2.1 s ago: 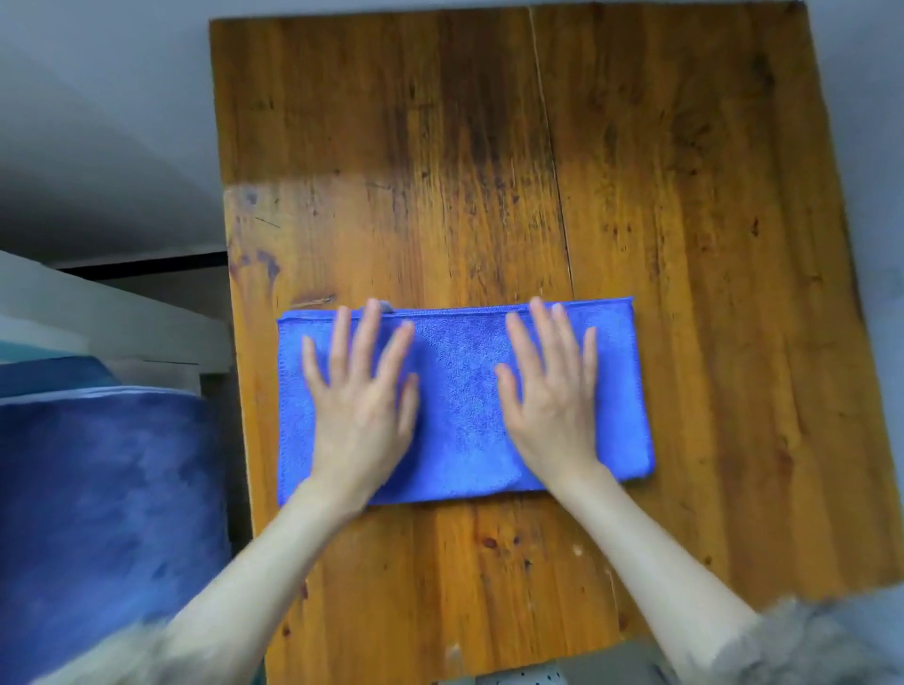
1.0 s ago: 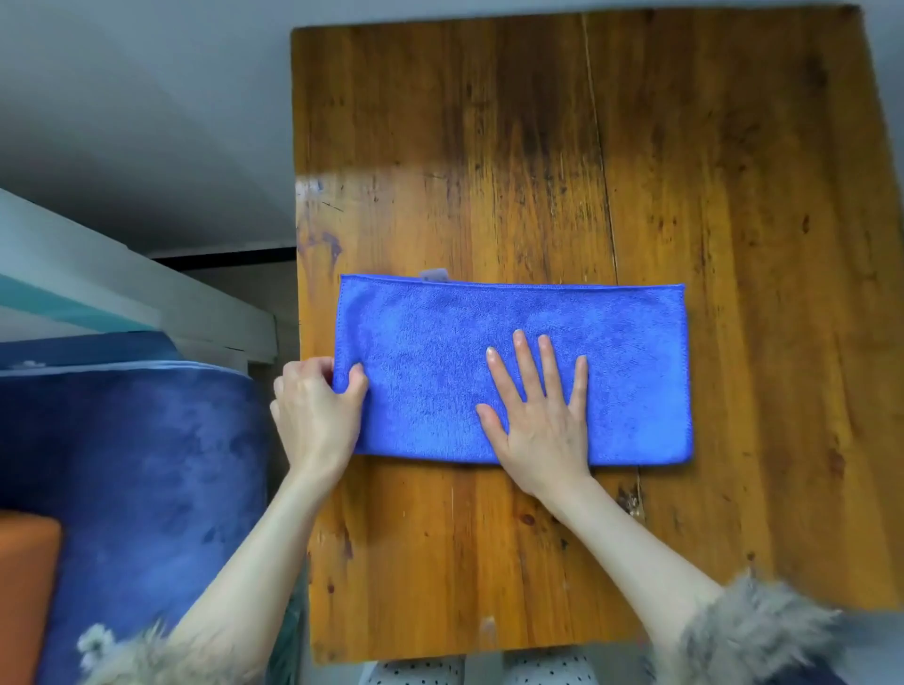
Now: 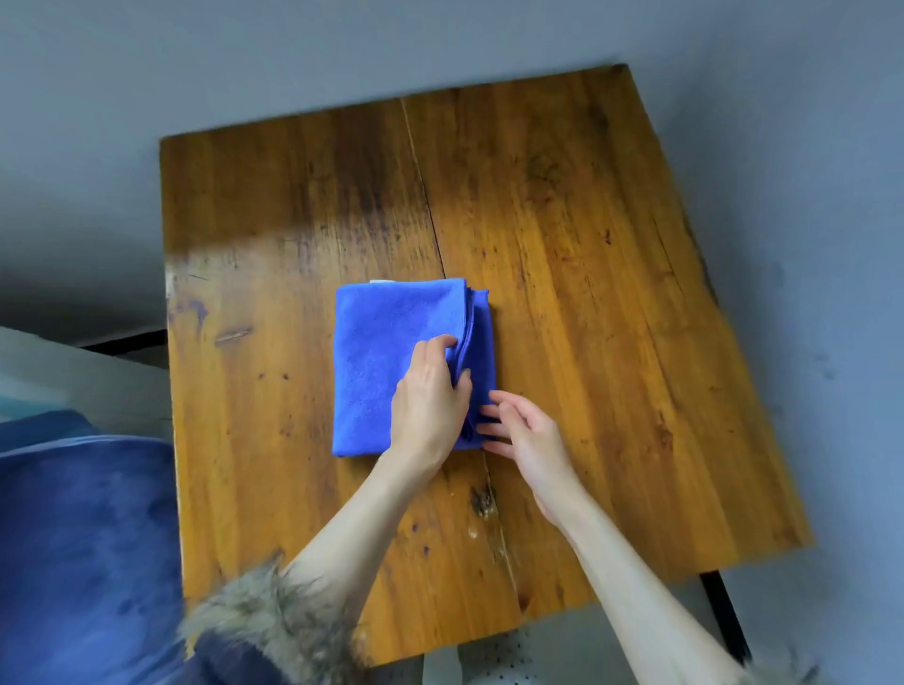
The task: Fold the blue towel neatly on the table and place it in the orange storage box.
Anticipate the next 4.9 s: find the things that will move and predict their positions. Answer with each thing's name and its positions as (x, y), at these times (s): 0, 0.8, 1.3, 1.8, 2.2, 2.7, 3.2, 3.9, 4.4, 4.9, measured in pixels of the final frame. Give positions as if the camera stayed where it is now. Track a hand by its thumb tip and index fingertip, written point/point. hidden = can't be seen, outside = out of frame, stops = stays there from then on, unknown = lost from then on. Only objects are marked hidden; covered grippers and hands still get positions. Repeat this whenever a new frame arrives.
blue towel: (410, 367) (428, 370) (419, 367) (419, 367) (419, 367) (417, 390) (341, 507) outside outside outside
left hand: (461, 362)/(448, 332) (418, 411)/(403, 369) (412, 350)/(403, 305) (409, 401)/(405, 359) (390, 396)/(395, 355) (376, 392)/(357, 358) (296, 505)/(280, 452) outside outside outside
right hand: (502, 402)/(486, 390) (493, 404)/(493, 393) (451, 349)/(462, 305) (440, 398)/(448, 356) (466, 388)/(466, 354) (470, 382)/(485, 370) (415, 486)/(418, 452) outside outside outside

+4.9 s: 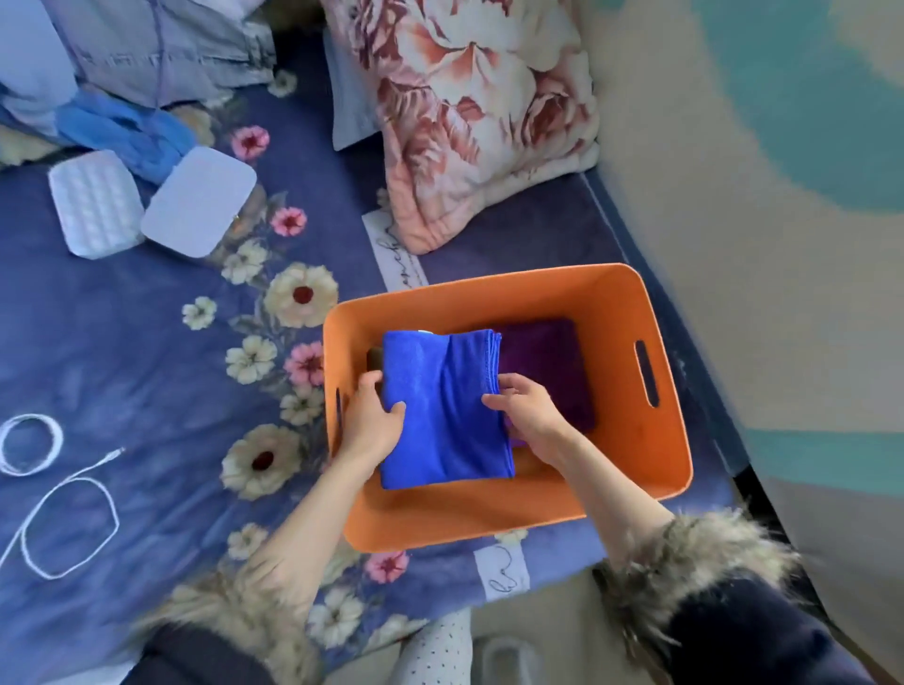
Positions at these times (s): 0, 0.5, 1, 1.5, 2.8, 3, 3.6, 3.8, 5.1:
blue towel: (445, 407) (426, 388) stops
left hand: (399, 402)/(382, 374) (383, 407)/(372, 357) (410, 438)/(409, 356) (460, 412)/(452, 363) unknown
right hand: (484, 401)/(481, 385) (461, 387)/(460, 378) (450, 426)/(443, 359) (496, 416)/(509, 356) unknown

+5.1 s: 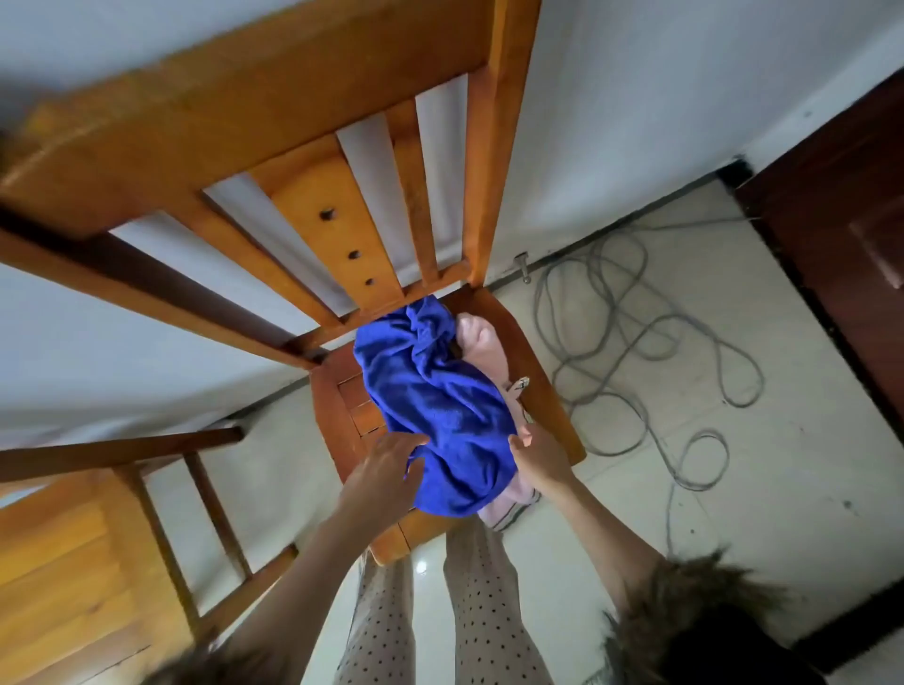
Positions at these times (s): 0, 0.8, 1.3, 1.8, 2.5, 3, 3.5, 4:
blue towel: (438, 407) (428, 384) (385, 471) outside hidden hidden hidden hidden
left hand: (416, 455)/(424, 432) (441, 410)/(468, 381) (301, 418)/(311, 398) unknown
right hand: (513, 434)/(515, 434) (480, 426)/(482, 440) (357, 407)/(351, 398) unknown

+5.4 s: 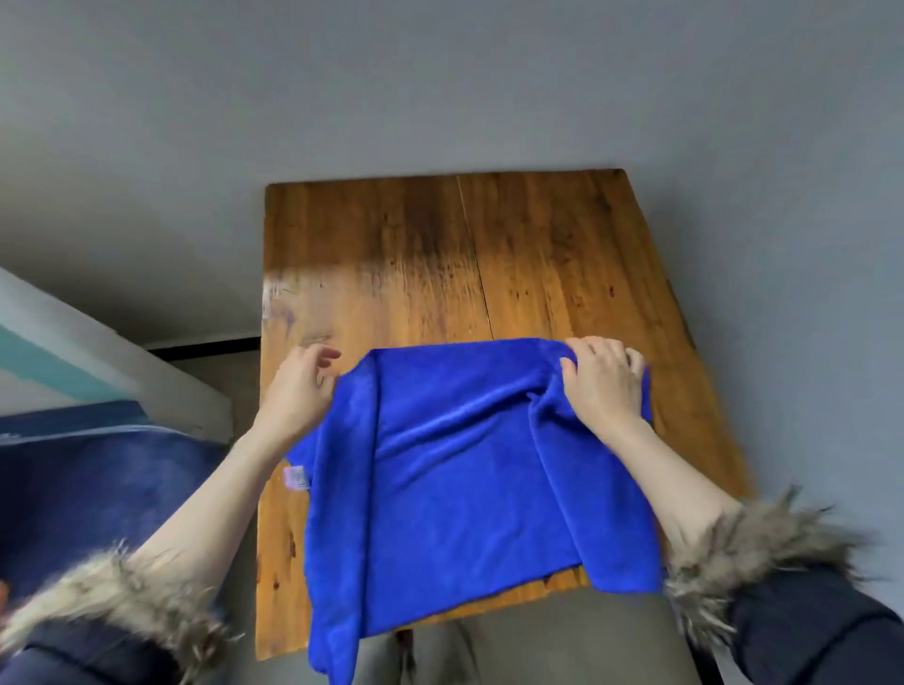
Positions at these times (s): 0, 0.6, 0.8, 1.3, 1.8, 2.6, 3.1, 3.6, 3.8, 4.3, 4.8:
blue towel: (477, 480) (464, 467) (444, 453) (441, 455) (441, 455) (486, 455) (478, 451) (480, 453) (485, 453) (489, 452) (467, 456)
left hand: (329, 371)/(336, 357) (285, 417)/(282, 423) (248, 391)/(247, 393) (332, 409)/(331, 379) (405, 448)/(415, 416) (474, 463)/(472, 433) (474, 465)/(471, 432) (473, 464)/(471, 432) (474, 465)/(471, 433) (474, 464)/(471, 430) (561, 465)/(556, 464)
right hand: (568, 355)/(571, 338) (399, 424)/(417, 387) (395, 416)/(413, 379) (383, 407)/(399, 368) (557, 443)/(584, 424) (670, 414)/(677, 416) (634, 424)/(650, 422) (676, 422)/(683, 435) (732, 426)/(739, 433) (703, 446)/(702, 451) (663, 382)/(666, 389)

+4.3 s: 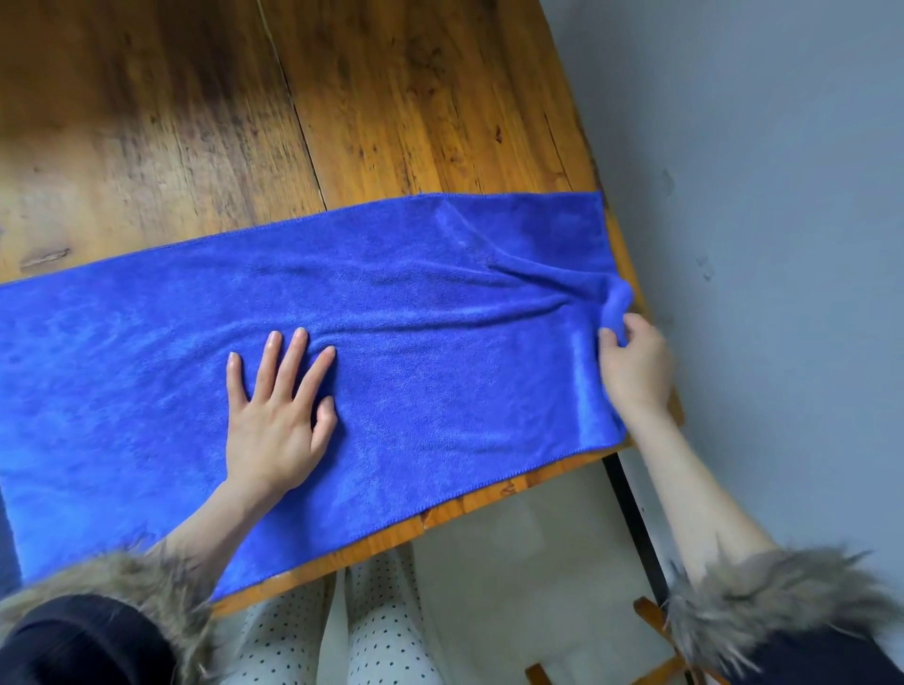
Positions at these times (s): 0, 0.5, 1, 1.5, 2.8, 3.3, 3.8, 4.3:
blue towel: (332, 381) (290, 395) (302, 390) (321, 378) (169, 424) (230, 395) (270, 398) (283, 438)
left hand: (323, 396)/(321, 352) (429, 383)/(427, 381) (499, 381)/(497, 382) (522, 407)/(489, 414) (123, 507)/(177, 497) (106, 520)/(113, 526) (101, 424)/(108, 431) (142, 374)/(147, 378)
right hand: (610, 329)/(610, 335) (559, 254)/(567, 263) (563, 231)/(565, 208) (618, 201)/(629, 215) (172, 127)/(196, 173) (223, 313)/(241, 270) (342, 353)/(370, 331) (382, 309)/(395, 294)

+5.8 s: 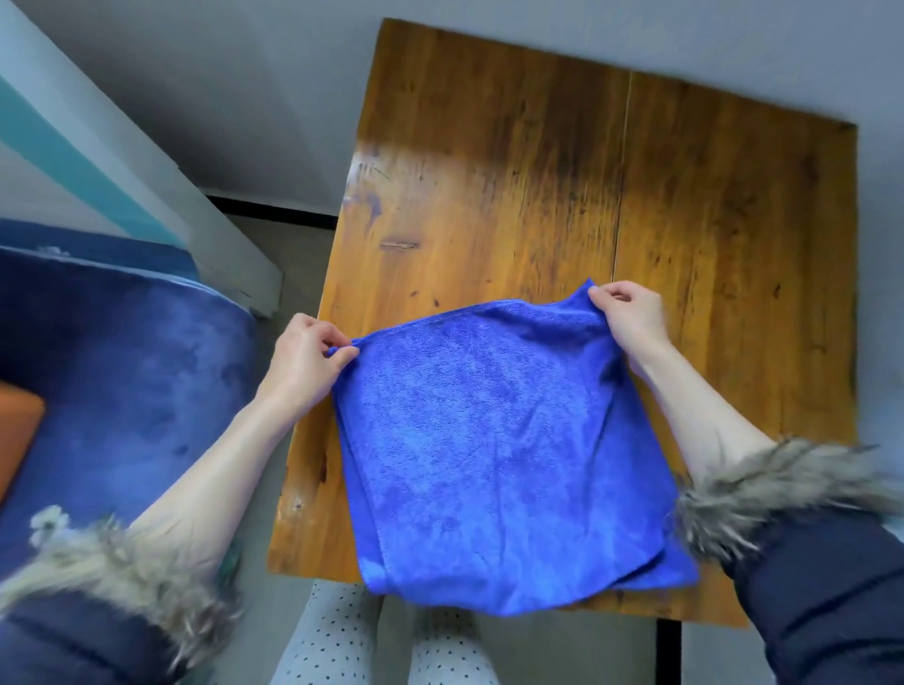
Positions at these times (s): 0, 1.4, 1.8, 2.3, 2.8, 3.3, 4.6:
right hand: (589, 288)/(588, 297) outside unknown

